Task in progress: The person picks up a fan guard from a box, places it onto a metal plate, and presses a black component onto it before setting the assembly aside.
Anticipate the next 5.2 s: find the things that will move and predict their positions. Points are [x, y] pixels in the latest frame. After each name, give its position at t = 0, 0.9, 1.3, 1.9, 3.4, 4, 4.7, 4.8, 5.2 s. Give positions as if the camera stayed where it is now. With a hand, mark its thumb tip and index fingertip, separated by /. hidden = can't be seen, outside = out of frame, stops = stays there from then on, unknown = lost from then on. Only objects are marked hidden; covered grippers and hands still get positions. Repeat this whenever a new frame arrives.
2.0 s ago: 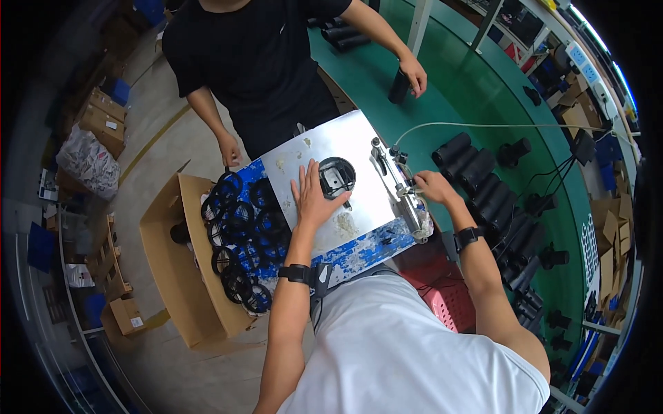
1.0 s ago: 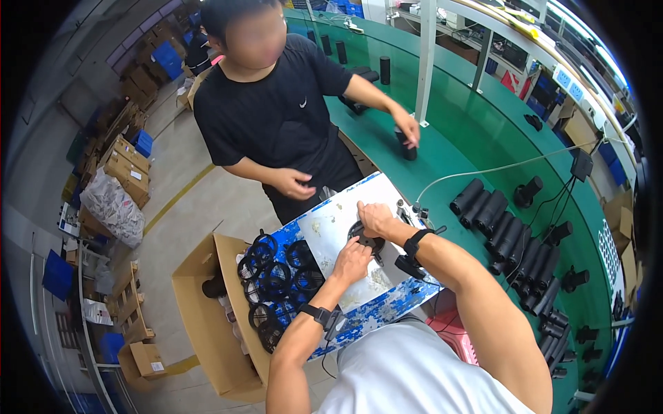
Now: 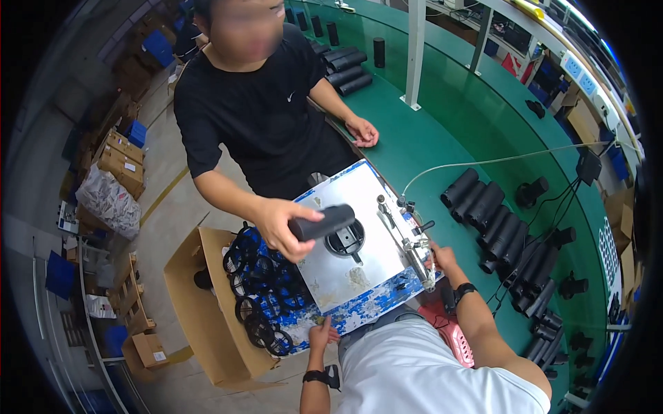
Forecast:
black ring fan guard: [279, 343] [279, 343] [279, 343] [281, 350] [357, 278] [344, 235] stops
left hand: [329, 318]/[334, 330] [319, 312]/[334, 330] [320, 307]/[337, 323] [295, 347]/[306, 346] [353, 268]/[342, 258] [335, 232]/[324, 217] unknown
right hand: [431, 242]/[429, 257] [445, 231]/[450, 249] [446, 224]/[451, 239] [446, 231]/[444, 238] [360, 271]/[363, 255] [352, 228]/[350, 208] [354, 231]/[358, 223] [358, 229]/[361, 222] [433, 200]/[427, 197]

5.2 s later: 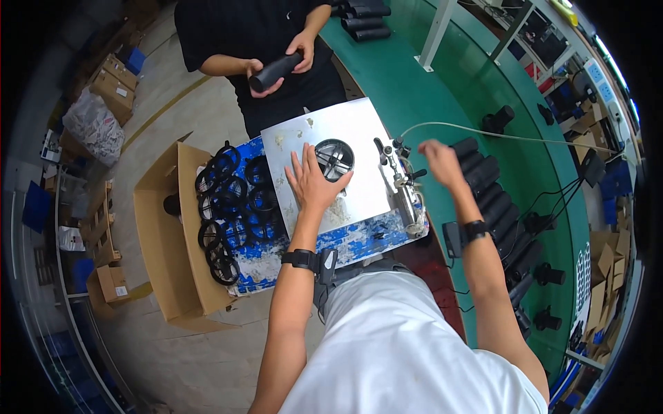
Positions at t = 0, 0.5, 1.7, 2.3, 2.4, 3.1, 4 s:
black ring fan guard: [333, 160] [333, 160] [328, 166] [499, 125] stops
left hand: [345, 179]/[306, 149] [337, 181]/[317, 155] [320, 201]/[319, 183] [284, 246]/[278, 232] [284, 245]/[279, 231] [276, 255]/[264, 238] [241, 269]/[230, 273]
right hand: [425, 152]/[419, 149] [365, 134]/[362, 126] [330, 163]/[333, 140] [523, 358]/[515, 378] [523, 352]/[513, 373] [449, 169]/[444, 163] [432, 203]/[428, 201]

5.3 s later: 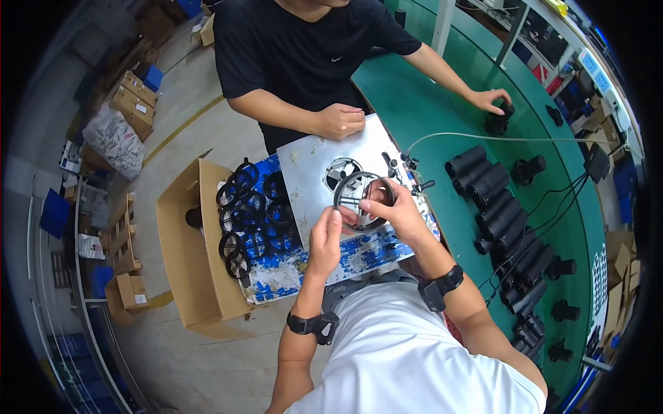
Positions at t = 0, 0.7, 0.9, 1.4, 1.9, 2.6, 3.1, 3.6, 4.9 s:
black ring fan guard: [364, 201] [342, 184] [340, 174] [344, 176] [345, 173] [338, 178] [337, 173] [342, 178] [342, 178]
left hand: [336, 214]/[350, 213] [339, 187]/[330, 172] [336, 174]/[329, 157] [346, 189]/[324, 164] [357, 193]/[325, 156] [339, 199]/[340, 185] [337, 191]/[338, 189] [329, 225]/[323, 206] [330, 228]/[324, 210]
right hand: [363, 206]/[367, 193] [347, 187]/[351, 167] [351, 176]/[351, 156] [353, 192]/[361, 168] [430, 172]/[431, 169] [342, 171]/[342, 165] [340, 162]/[342, 148] [334, 157]/[317, 173] [438, 216]/[435, 223]

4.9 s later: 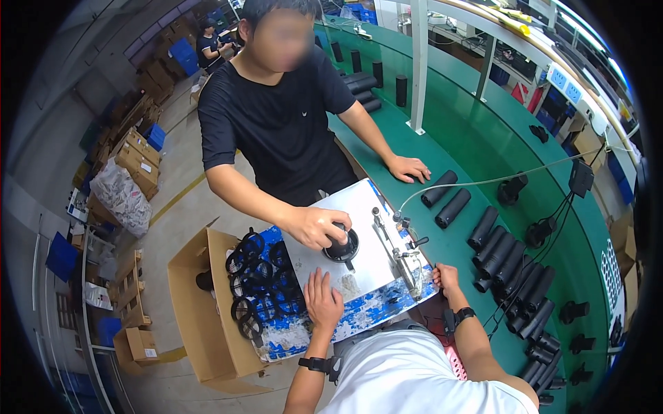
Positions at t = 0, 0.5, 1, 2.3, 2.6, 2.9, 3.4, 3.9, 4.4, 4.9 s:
right hand: [437, 265]/[435, 272] [438, 263]/[435, 271] [457, 233]/[455, 244] [442, 248]/[441, 254] [442, 247]/[441, 254] unknown

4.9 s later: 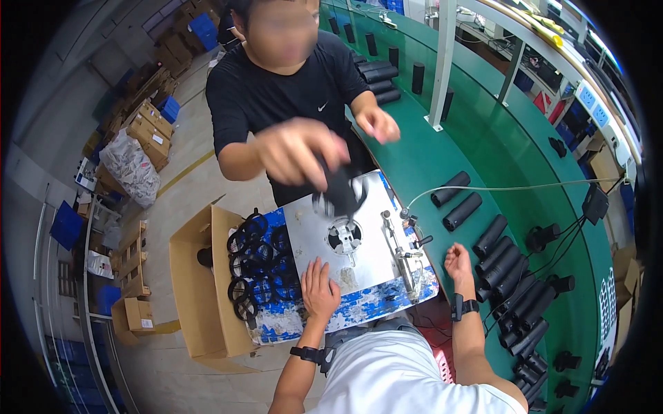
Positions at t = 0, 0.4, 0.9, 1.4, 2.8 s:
black ring fan guard: [246, 306] [246, 306] [246, 306] [246, 308] [339, 278]
left hand: [331, 282]/[326, 266] [293, 277]/[295, 268] [286, 292]/[268, 280] [279, 294]/[264, 287] [333, 255]/[334, 243]
right hand: [456, 242]/[455, 247] [451, 249]/[448, 254] [448, 248]/[445, 253] [482, 234]/[477, 244] [343, 275]/[347, 264]

